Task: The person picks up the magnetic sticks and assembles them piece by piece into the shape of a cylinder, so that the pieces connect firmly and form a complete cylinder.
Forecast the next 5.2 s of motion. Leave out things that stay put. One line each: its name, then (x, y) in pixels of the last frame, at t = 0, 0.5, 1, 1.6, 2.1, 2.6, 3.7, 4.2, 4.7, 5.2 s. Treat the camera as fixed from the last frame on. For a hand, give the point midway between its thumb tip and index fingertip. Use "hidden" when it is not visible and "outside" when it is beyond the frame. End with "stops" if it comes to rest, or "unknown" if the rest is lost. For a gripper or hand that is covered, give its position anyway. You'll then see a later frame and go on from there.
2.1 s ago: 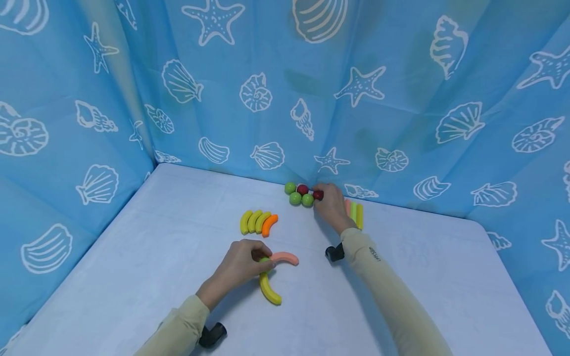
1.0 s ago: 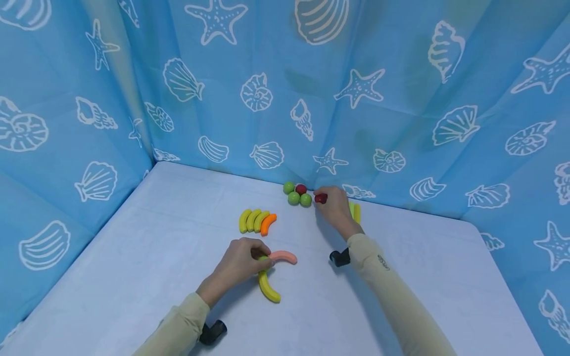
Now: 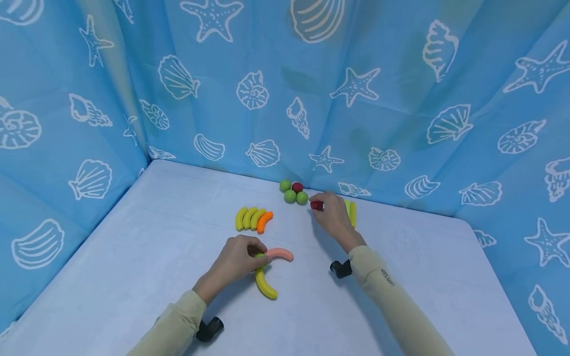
red magnetic ball: (317, 206) (317, 211) (316, 216) (311, 223) (311, 232) (310, 242) (309, 251) (307, 253) (303, 257) (298, 257)
right hand: (314, 204) (314, 209) (313, 215) (309, 222) (308, 231) (306, 240) (306, 250) (305, 252) (300, 255) (298, 254)

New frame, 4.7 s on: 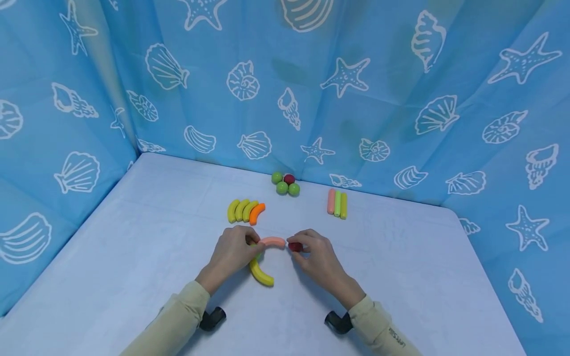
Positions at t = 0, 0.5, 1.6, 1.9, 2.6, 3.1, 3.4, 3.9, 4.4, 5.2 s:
left hand: (268, 242) (268, 242) (267, 246) (267, 249) (275, 276) stops
right hand: (293, 245) (290, 244) (290, 244) (291, 244) (291, 243) (290, 244) (290, 242) (292, 241) (308, 220) (305, 200)

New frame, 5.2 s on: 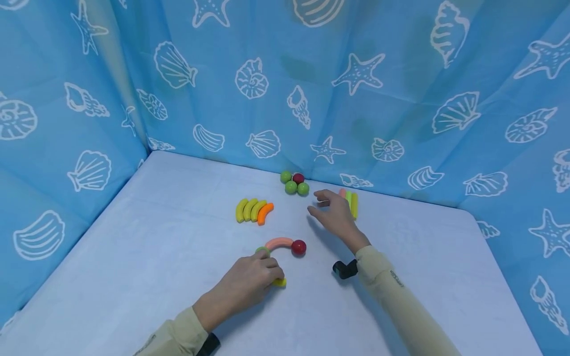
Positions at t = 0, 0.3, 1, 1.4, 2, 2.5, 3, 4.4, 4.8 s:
green magnetic ball: (303, 189) (303, 189) (303, 189) (302, 187) (304, 187) (305, 188) (307, 187) (317, 208) (324, 227)
right hand: (315, 200) (313, 193) (307, 186) (305, 185) (305, 186) (305, 187) (308, 186) (317, 206) (322, 225)

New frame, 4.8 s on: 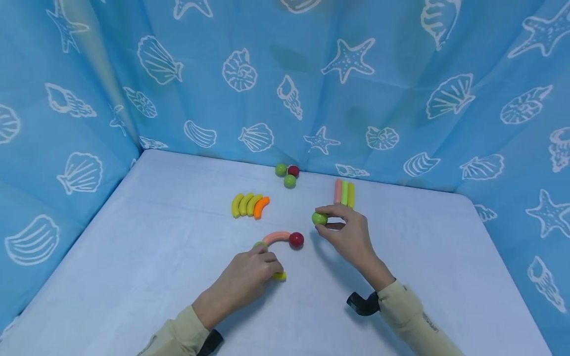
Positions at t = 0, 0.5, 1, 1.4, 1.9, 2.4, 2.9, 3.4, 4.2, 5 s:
green magnetic ball: (320, 219) (322, 236) (314, 256) (309, 264) (300, 273) stops
left hand: (284, 271) (284, 272) (284, 272) (284, 272) (284, 272) (285, 271) (282, 269) (270, 248) stops
right hand: (319, 216) (322, 234) (315, 253) (310, 260) (301, 268) (296, 269) (297, 269) (297, 271) (297, 272) (304, 271)

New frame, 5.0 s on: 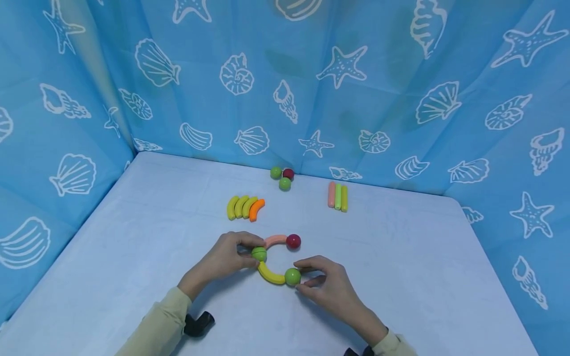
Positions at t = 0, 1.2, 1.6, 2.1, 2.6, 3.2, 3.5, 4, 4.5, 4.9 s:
green magnetic ball: (293, 277) (282, 279) stops
joined pink and yellow curved sticks with green ball: (259, 254) (255, 255) (253, 256) (251, 257) (249, 258) stops
left hand: (268, 251) (265, 252) (263, 252) (262, 253) (260, 254) stops
right hand: (299, 272) (317, 225) (302, 215) (290, 210) (276, 203) (263, 204) (260, 206) (259, 211) (262, 212) (264, 213)

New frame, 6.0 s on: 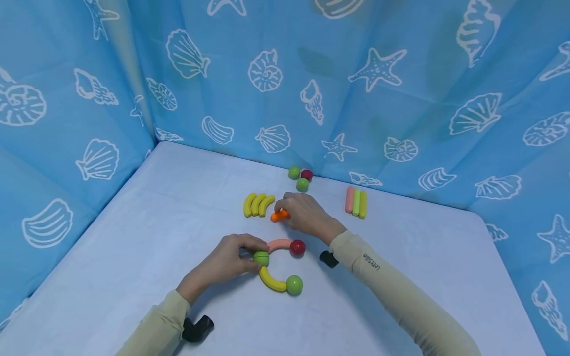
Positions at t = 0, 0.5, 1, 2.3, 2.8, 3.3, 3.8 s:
orange curved magnetic stick: (281, 215) (297, 212) (312, 218) (325, 248) (320, 251) (320, 256) (317, 256)
right hand: (285, 215) (299, 214) (312, 218) (324, 247) (319, 251) stops

